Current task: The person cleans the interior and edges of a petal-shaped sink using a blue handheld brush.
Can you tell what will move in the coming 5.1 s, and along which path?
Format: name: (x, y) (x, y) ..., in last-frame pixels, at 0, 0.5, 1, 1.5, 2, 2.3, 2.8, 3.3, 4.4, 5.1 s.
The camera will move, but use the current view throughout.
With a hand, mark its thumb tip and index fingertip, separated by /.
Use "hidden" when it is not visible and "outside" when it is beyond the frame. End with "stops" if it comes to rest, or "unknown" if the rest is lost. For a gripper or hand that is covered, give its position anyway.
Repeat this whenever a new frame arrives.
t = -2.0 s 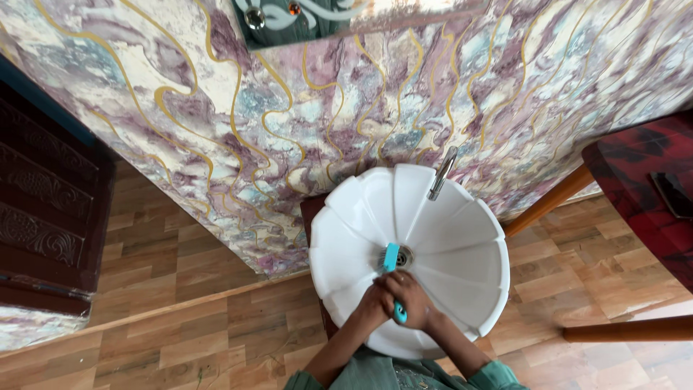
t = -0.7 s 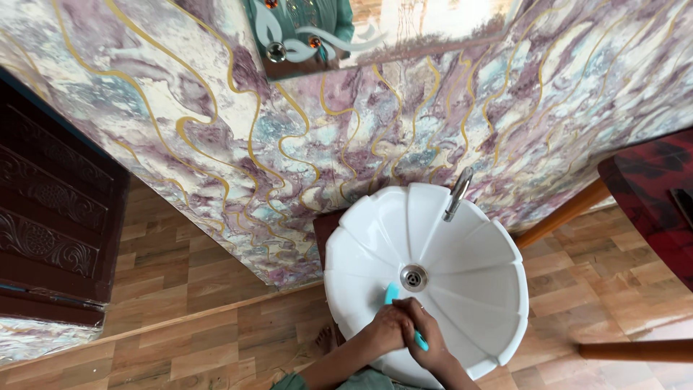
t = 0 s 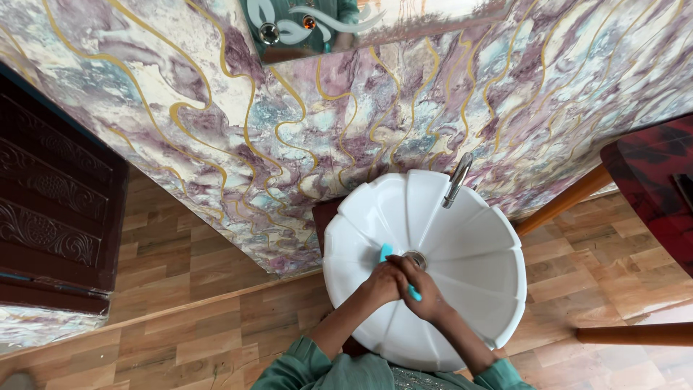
turquoise scrub brush: (398, 273) (404, 266) (391, 282) (390, 281) (397, 286) (411, 317) (434, 317) (432, 298) (426, 261) (404, 275)
left hand: (410, 286)/(407, 275) (410, 279)/(405, 277) (399, 302)/(403, 293) (398, 293)/(399, 286) (396, 299)/(398, 294) (411, 335)/(414, 324) (429, 324)/(432, 314) (431, 322)/(435, 313) (427, 283)/(431, 270) (410, 294)/(415, 280)
right hand: (398, 278)/(391, 257) (401, 274)/(392, 259) (389, 306)/(385, 279) (390, 290)/(381, 269) (375, 297)/(376, 282) (389, 331)/(387, 314) (411, 323)/(413, 308) (406, 320)/(402, 293) (406, 287)/(407, 262) (405, 305)/(396, 277)

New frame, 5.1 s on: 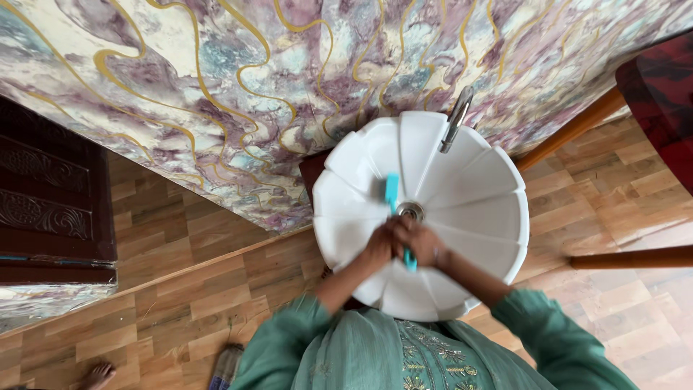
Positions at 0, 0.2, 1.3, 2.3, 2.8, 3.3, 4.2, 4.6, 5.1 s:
turquoise scrub brush: (396, 221) (390, 222) (374, 228) (402, 233) (405, 230) (413, 236) (398, 238) (403, 240) (391, 230)
left hand: (405, 238)/(409, 224) (398, 235)/(404, 223) (382, 245)/(380, 242) (407, 253)/(411, 242) (413, 242)/(414, 232) (418, 251)/(420, 243) (407, 255)/(407, 248) (413, 257)/(415, 245) (405, 250)/(404, 239)
right hand: (397, 252)/(387, 225) (392, 249)/(381, 223) (370, 253)/(362, 227) (385, 256)/(384, 236) (394, 247)/(391, 230) (402, 245)/(398, 232) (386, 257)/(381, 235) (390, 259)/(385, 235) (380, 255)/(372, 235)

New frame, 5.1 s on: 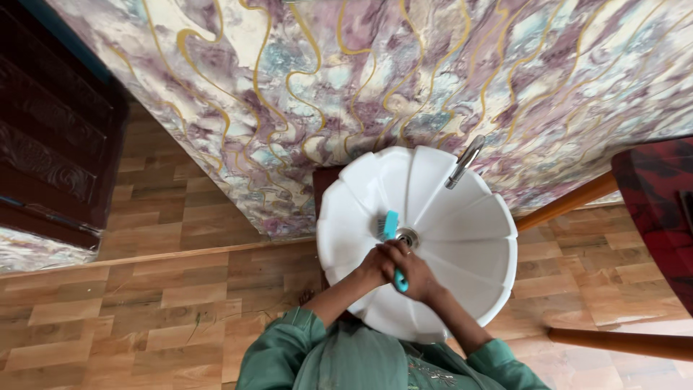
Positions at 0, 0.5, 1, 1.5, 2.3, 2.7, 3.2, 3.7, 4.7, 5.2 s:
turquoise scrub brush: (394, 250) (393, 259) (374, 240) (366, 235) (378, 232) (364, 283) (368, 295) (372, 288) (376, 289) (377, 290)
left hand: (402, 274)/(402, 264) (405, 278)/(405, 268) (390, 264)/(395, 257) (376, 258)/(384, 249) (380, 253)/(386, 248) (369, 302)/(379, 295) (373, 311)/(383, 306) (378, 307)/(384, 301) (384, 308)/(391, 301) (379, 302)/(386, 299)
right hand: (383, 269)/(378, 248) (386, 266)/(383, 245) (362, 246)/(360, 225) (352, 238)/(352, 215) (353, 251)/(356, 223) (345, 293)/(349, 266) (350, 304)/(350, 272) (350, 290)/(355, 272) (362, 279)/(366, 259) (354, 286)/(359, 264)

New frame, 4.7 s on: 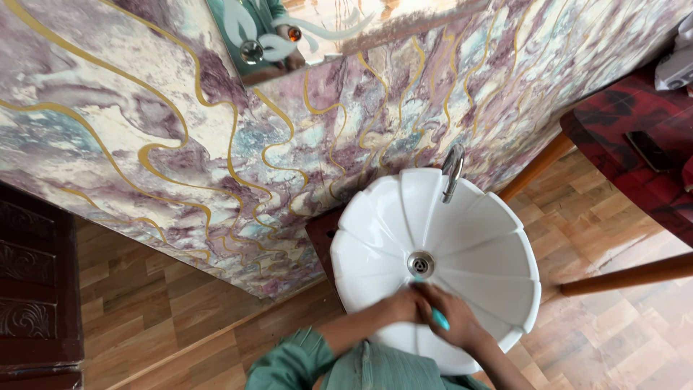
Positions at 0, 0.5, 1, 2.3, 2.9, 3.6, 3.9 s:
turquoise scrub brush: (428, 302) (428, 303) (443, 293) (473, 270) (432, 249) (408, 233) (392, 269)
left hand: (436, 315)/(437, 305) (428, 312)/(431, 306) (442, 295)/(443, 287) (462, 284)/(468, 274) (432, 267)/(437, 249) (413, 251)/(416, 241) (403, 282)/(407, 270)
right hand: (422, 302)/(416, 281) (413, 311)/(408, 287) (429, 300)/(421, 280) (449, 284)/(446, 261) (424, 277)/(416, 251) (407, 257)/(398, 236) (393, 284)/(384, 261)

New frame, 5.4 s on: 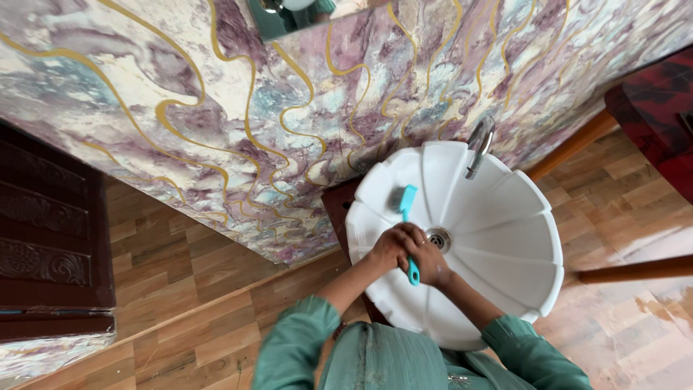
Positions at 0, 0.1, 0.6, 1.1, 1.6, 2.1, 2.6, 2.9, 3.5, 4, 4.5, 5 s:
turquoise scrub brush: (408, 233) (414, 225) (416, 227) (420, 214) (421, 203) (413, 213) (411, 238) (417, 204) (412, 243) (415, 279) (418, 298) (408, 291)
left hand: (411, 254)/(416, 244) (416, 243)/(418, 235) (423, 241)/(422, 236) (410, 240)/(422, 215) (395, 226)/(393, 197) (404, 216)/(389, 193) (407, 214)/(390, 191) (406, 215)/(389, 194) (406, 215)/(396, 193) (409, 237)/(402, 226) (409, 228)/(402, 216) (397, 227)/(400, 216)
right hand: (399, 261)/(395, 233) (403, 253)/(403, 227) (416, 274)/(431, 240) (436, 266)/(433, 231) (429, 262)/(428, 229) (420, 270)/(422, 237) (420, 292)/(421, 257) (420, 266)/(423, 231) (433, 298)/(423, 260) (442, 303)/(419, 284) (420, 311)/(416, 297) (420, 312)/(408, 298)

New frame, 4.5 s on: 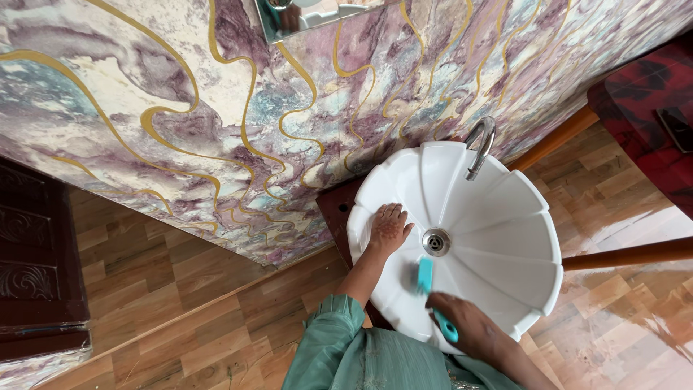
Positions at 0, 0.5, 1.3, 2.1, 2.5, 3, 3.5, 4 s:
turquoise scrub brush: (433, 299) (421, 292) (433, 284) (433, 263) (443, 259) (453, 279) (448, 300) (442, 308)
left hand: (412, 225)/(403, 212) (399, 224)/(402, 212) (399, 226)/(400, 216) stops
right hand: (435, 312)/(431, 299) (435, 313)/(421, 300) (444, 290)/(429, 280) (431, 287)/(425, 284) (453, 270)/(441, 265) (464, 295)/(452, 288) (460, 323)/(442, 302) (456, 327)/(435, 310)

